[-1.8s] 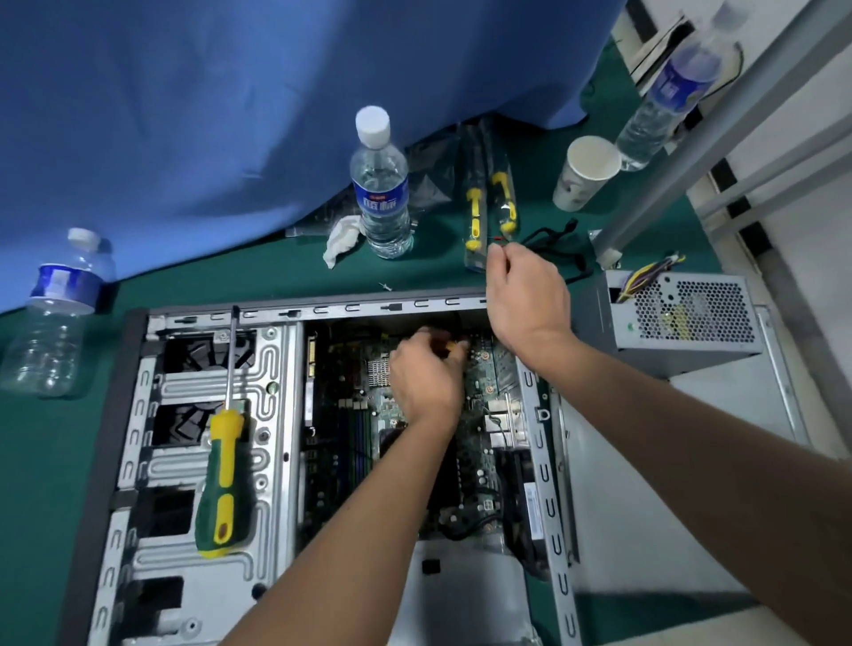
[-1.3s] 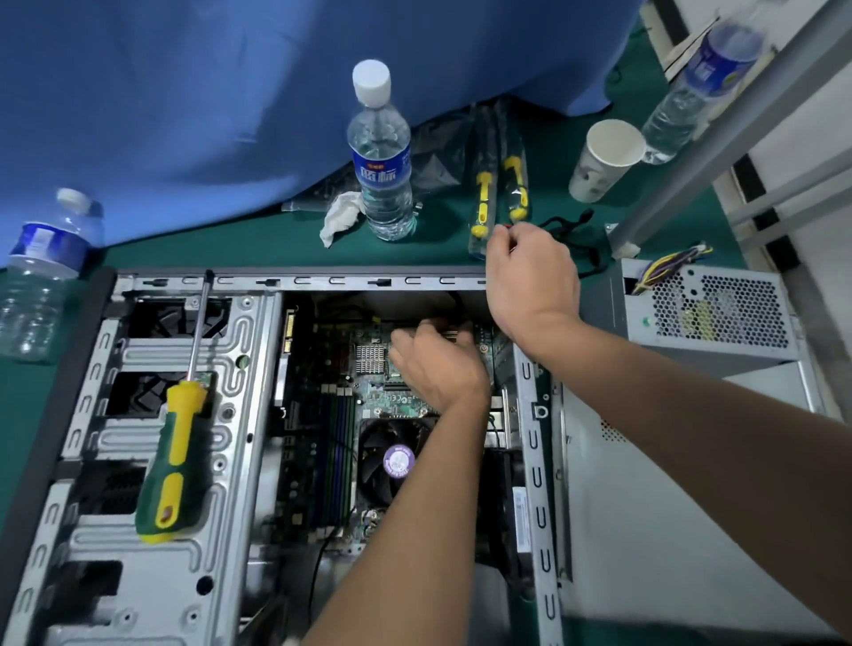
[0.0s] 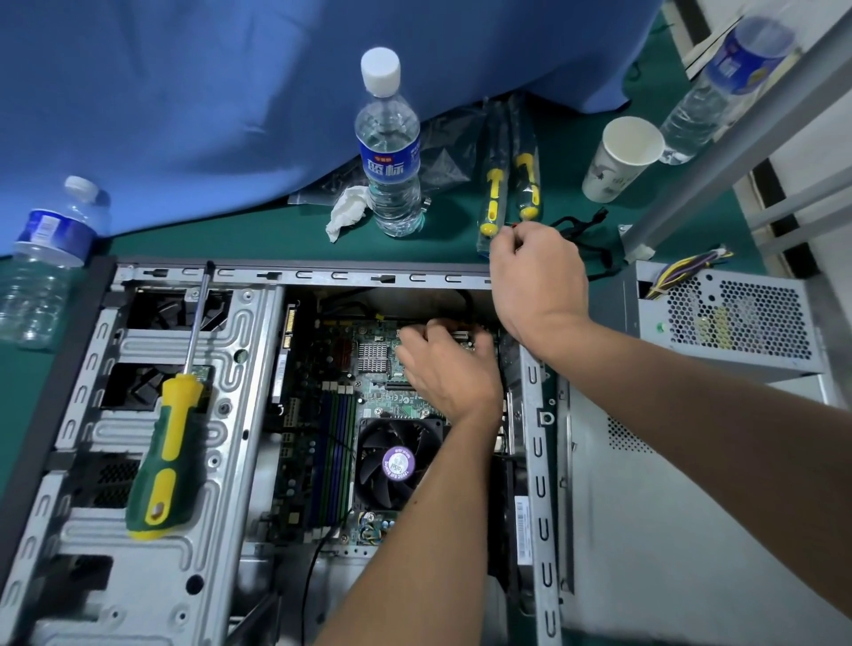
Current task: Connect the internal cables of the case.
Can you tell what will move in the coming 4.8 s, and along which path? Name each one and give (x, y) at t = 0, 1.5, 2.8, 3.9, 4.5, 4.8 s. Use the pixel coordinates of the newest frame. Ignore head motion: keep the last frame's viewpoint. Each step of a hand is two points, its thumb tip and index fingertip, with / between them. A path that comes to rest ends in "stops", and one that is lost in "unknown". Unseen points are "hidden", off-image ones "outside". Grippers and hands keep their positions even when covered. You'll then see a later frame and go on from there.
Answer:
left hand: (476, 330)/(446, 332) (471, 327)/(457, 321) (477, 330)/(452, 330) (459, 318)/(450, 319) (464, 323)/(456, 321) (471, 335)/(458, 329)

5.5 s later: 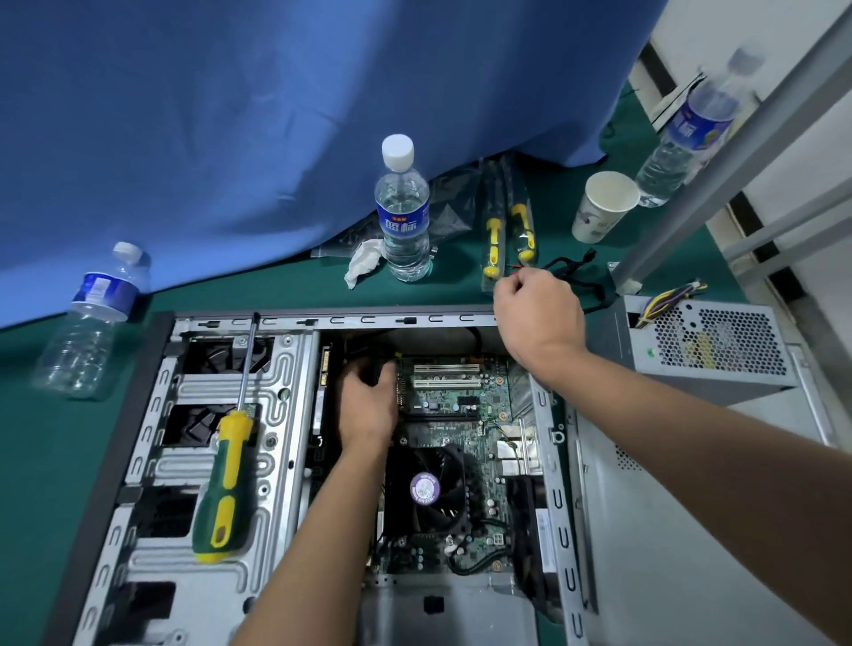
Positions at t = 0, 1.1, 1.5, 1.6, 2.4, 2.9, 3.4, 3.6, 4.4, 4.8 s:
thick black internal cable: (379, 344) (385, 328) (376, 328) (377, 327) (381, 327) stops
left hand: (386, 360)/(374, 362) (383, 360)/(379, 368) (363, 359)/(352, 368) (366, 362)/(352, 365) (366, 359)/(355, 360) (364, 355)/(351, 358) (370, 363)/(359, 358) stops

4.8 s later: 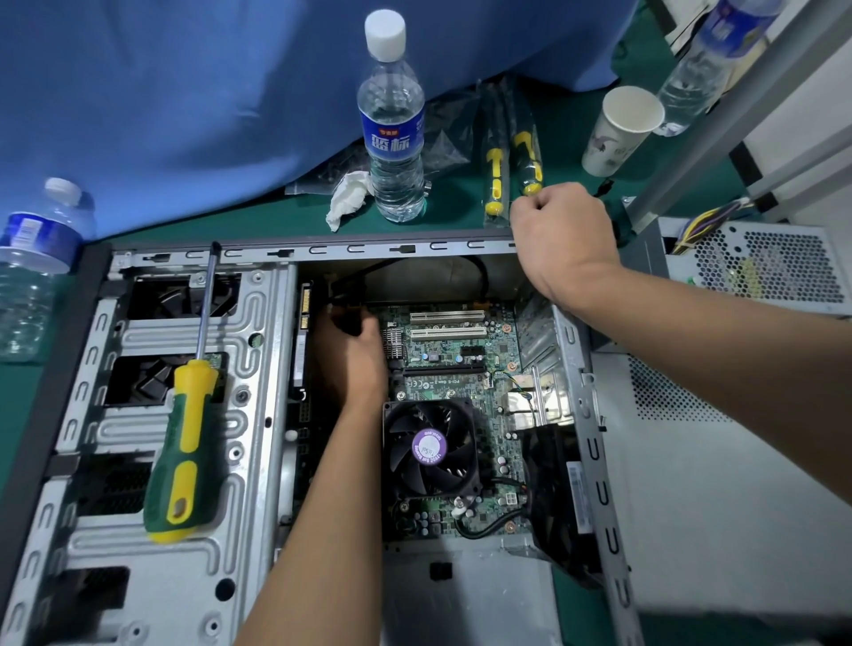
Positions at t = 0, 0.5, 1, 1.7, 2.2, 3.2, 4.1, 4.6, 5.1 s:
thick black internal cable: (377, 268) (378, 268) (375, 268) (376, 267) (375, 269) (377, 268) (424, 260) stops
large green and yellow screwdriver: (189, 414) (189, 414) (189, 414) (189, 414) (189, 414) (189, 414) (189, 414) (204, 408) (179, 392)
left hand: (353, 312)/(342, 311) (357, 304)/(345, 305) (349, 299)/(326, 306) (350, 299)/(333, 307) (343, 298)/(330, 307) (355, 298)/(336, 305) (318, 458)/(323, 380) (321, 469)/(342, 409) (268, 408)/(282, 351)

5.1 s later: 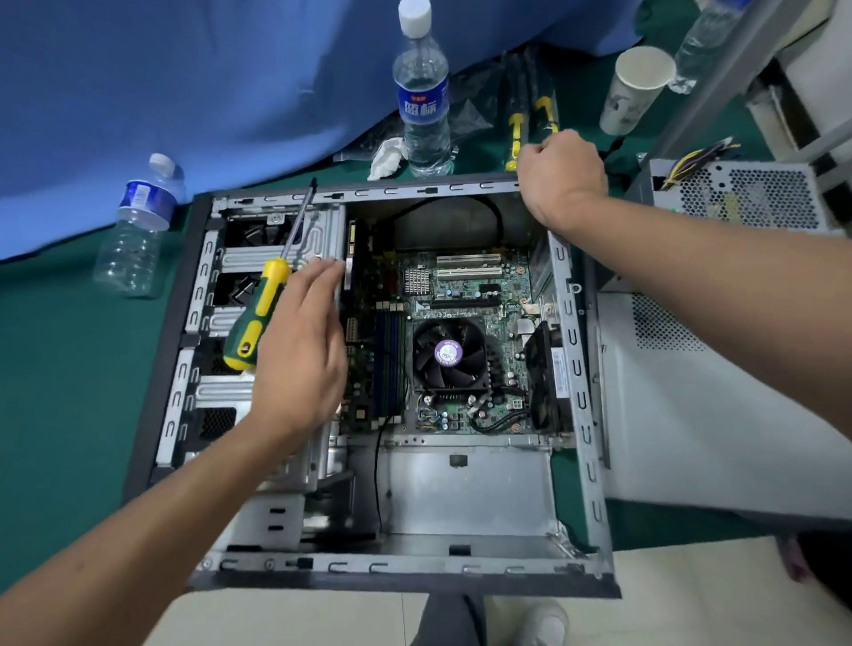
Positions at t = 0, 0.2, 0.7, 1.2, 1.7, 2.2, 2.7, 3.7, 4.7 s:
right hand: (540, 145)/(538, 168) (540, 144)/(538, 170) (449, 285)/(435, 264) (350, 404)/(334, 404) (337, 400)/(329, 386) (364, 374)/(360, 372) (395, 357)/(390, 364) (362, 397)/(359, 397) (367, 404)/(365, 400)

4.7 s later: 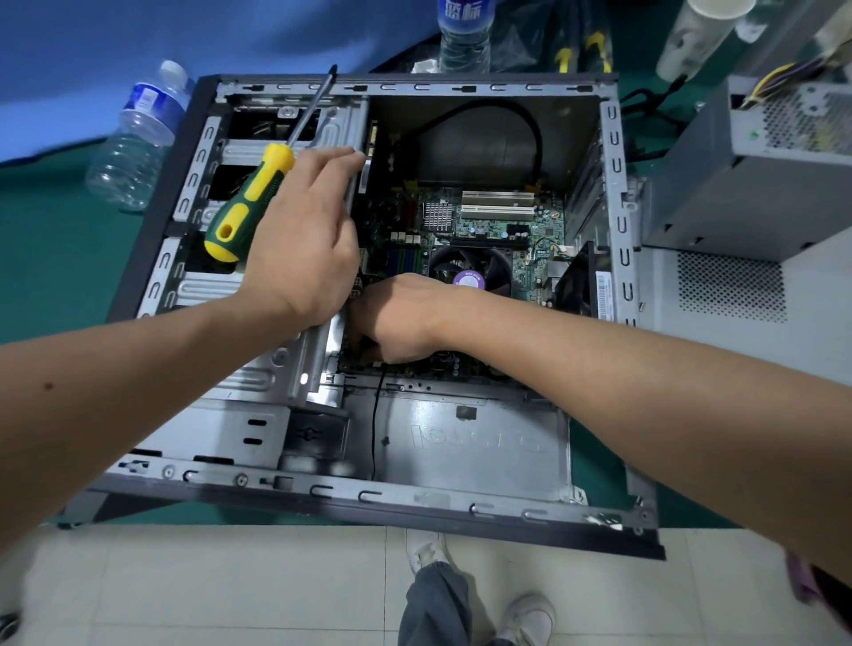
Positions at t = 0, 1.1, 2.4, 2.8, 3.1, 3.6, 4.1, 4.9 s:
thin black internal cable: (382, 376) (380, 379) (380, 379) (379, 383) (378, 390) stops
right hand: (370, 337)/(368, 335) (367, 338)/(368, 337) (360, 328)/(370, 333) (358, 340)/(366, 345) (351, 341)/(354, 349) (349, 340)/(344, 346) (351, 346)/(349, 353) (346, 348)/(339, 348)

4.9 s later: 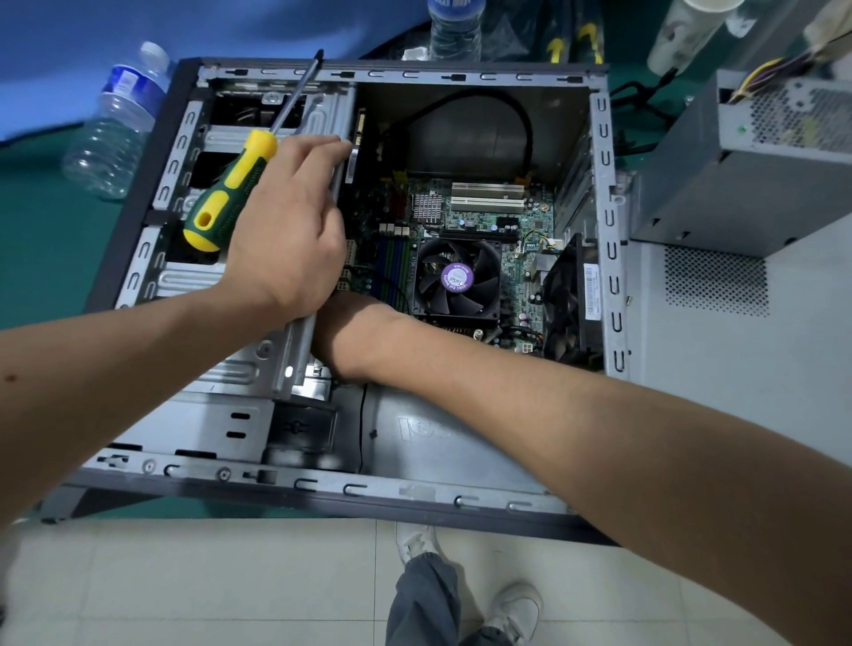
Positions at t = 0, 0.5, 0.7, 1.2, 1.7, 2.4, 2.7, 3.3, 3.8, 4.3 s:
thin black internal cable: (365, 389) (366, 386) (369, 372) (368, 371) (369, 371) (368, 372) (368, 374) (364, 385) (368, 374) (369, 370)
right hand: (334, 341)/(327, 341) (335, 335)/(328, 334) (350, 321)/(360, 329) (343, 318)/(338, 313) (337, 328)/(350, 327) (345, 327)/(355, 330) (343, 330)/(352, 339) (341, 339)/(334, 346) (343, 327)/(343, 330) (342, 327)/(337, 328)

